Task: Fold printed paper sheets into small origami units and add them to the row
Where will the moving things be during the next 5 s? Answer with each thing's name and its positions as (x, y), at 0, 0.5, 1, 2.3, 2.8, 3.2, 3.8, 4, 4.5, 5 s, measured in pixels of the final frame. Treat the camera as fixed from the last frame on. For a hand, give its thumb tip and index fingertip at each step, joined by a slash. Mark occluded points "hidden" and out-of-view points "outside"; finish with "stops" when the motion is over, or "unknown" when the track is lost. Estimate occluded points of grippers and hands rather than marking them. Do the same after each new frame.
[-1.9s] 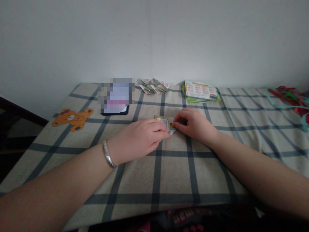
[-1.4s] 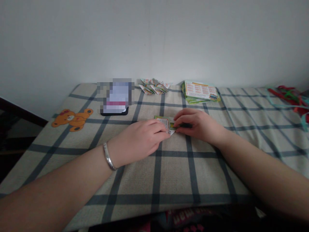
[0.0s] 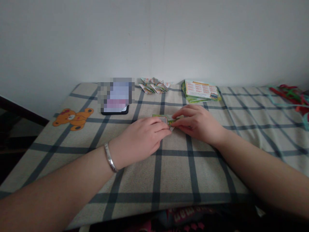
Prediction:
left hand: (162, 139)/(172, 133) (162, 139)/(170, 133) (162, 140)/(171, 134) (164, 139)/(173, 131) (163, 140)/(172, 133) (163, 139)/(173, 132) (162, 139)/(173, 133) (160, 139)/(173, 134) (156, 137)/(167, 138) (158, 136)/(167, 134)
right hand: (177, 127)/(172, 127) (176, 133)/(172, 133) (178, 132)/(172, 132) (179, 123)/(174, 124) (178, 131)/(174, 132) (182, 128)/(177, 128) (187, 123)/(182, 123) (187, 121)/(184, 122) (184, 123)/(184, 123) (180, 126)/(178, 122)

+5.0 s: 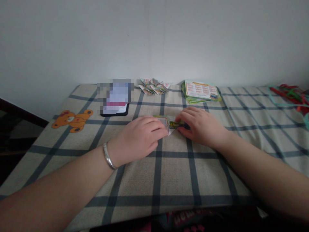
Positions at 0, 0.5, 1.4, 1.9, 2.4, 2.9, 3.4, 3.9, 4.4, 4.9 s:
folded green and white printed paper: (169, 124) (169, 126) (172, 134) (170, 138) (170, 139) (171, 132) (171, 132) (166, 132) stops
left hand: (158, 137)/(166, 135) (162, 138)/(164, 132) (161, 138)/(169, 138) (160, 134)/(164, 134) (162, 138)/(167, 132) (163, 145)/(168, 130) (164, 143)/(168, 132) (162, 141)/(161, 134) (163, 140)/(160, 136) (163, 133)/(159, 133)
right hand: (180, 127)/(178, 123) (178, 129)/(177, 128) (182, 128)/(168, 123) (178, 130)/(171, 127) (180, 130)/(176, 129) (183, 126)/(184, 125) (178, 129)/(177, 127) (171, 142)/(169, 134) (172, 137)/(171, 136) (172, 132)/(171, 133)

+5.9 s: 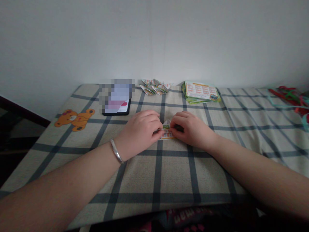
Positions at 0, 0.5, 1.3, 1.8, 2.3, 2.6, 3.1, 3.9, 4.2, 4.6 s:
left hand: (165, 131)/(161, 131) (163, 129)/(162, 130) (161, 132)/(163, 134) (160, 134)/(165, 134) (155, 132)/(162, 135) (154, 130)/(160, 136) (153, 129)/(157, 137) (152, 132)/(154, 137) (149, 131)/(153, 138) (152, 131)/(155, 133)
right hand: (172, 129)/(172, 131) (172, 129)/(172, 130) (173, 135)/(168, 136) (173, 135)/(169, 136) (177, 137)/(171, 136) (184, 135)/(177, 137) (191, 133)/(182, 137) (182, 134)/(177, 128) (176, 138)/(171, 134) (177, 137)/(173, 133)

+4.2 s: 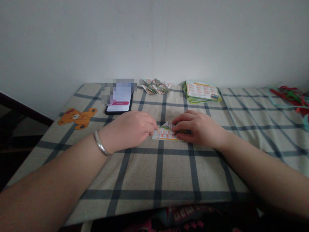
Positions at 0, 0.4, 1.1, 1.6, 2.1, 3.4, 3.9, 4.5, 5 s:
folded green and white printed paper: (168, 131) (167, 131) (168, 130) (168, 126) (169, 122) (168, 123) (168, 126) stops
left hand: (151, 129)/(154, 136) (154, 130)/(156, 132) (160, 131)/(159, 128) (159, 128)/(158, 126) (159, 123)/(161, 121) (166, 134)/(161, 132) (162, 132)/(163, 134) (159, 130)/(163, 131) (168, 139)/(166, 137)
right hand: (177, 136)/(172, 133) (178, 135)/(174, 131) (178, 133)/(178, 128) (179, 127)/(182, 127) (181, 123)/(183, 121) (174, 136)/(172, 133) (177, 131)/(172, 129) (176, 136)/(171, 135) (173, 138)/(172, 135)

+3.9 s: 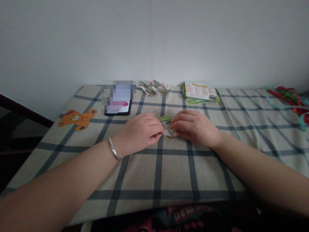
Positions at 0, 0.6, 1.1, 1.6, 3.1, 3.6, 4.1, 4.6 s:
left hand: (161, 132)/(162, 134) (158, 131)/(162, 131) (167, 140)/(165, 137) (165, 140)/(165, 137) (165, 132)/(160, 132) stops
right hand: (176, 132)/(171, 130) (175, 137)/(170, 135) (172, 138)/(171, 136) (177, 130)/(175, 130) (173, 131)/(174, 132) stops

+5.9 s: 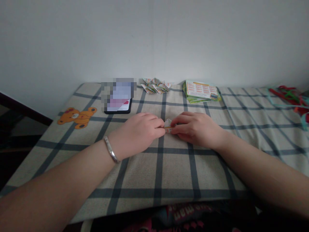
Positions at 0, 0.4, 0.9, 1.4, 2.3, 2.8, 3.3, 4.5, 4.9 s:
left hand: (159, 134)/(162, 135) (157, 132)/(159, 135) (155, 131)/(157, 135) (154, 132)/(156, 136) (152, 132)/(154, 135) (159, 133)/(157, 132) (160, 130)/(163, 119) (164, 129)/(165, 128) (165, 126)/(162, 129)
right hand: (177, 134)/(171, 134) (182, 133)/(174, 135) (187, 132)/(181, 135) (191, 131)/(185, 135) (185, 130)/(188, 129) (178, 126)/(179, 120) (177, 127)/(178, 127) (173, 128)/(173, 128) (174, 127)/(173, 128)

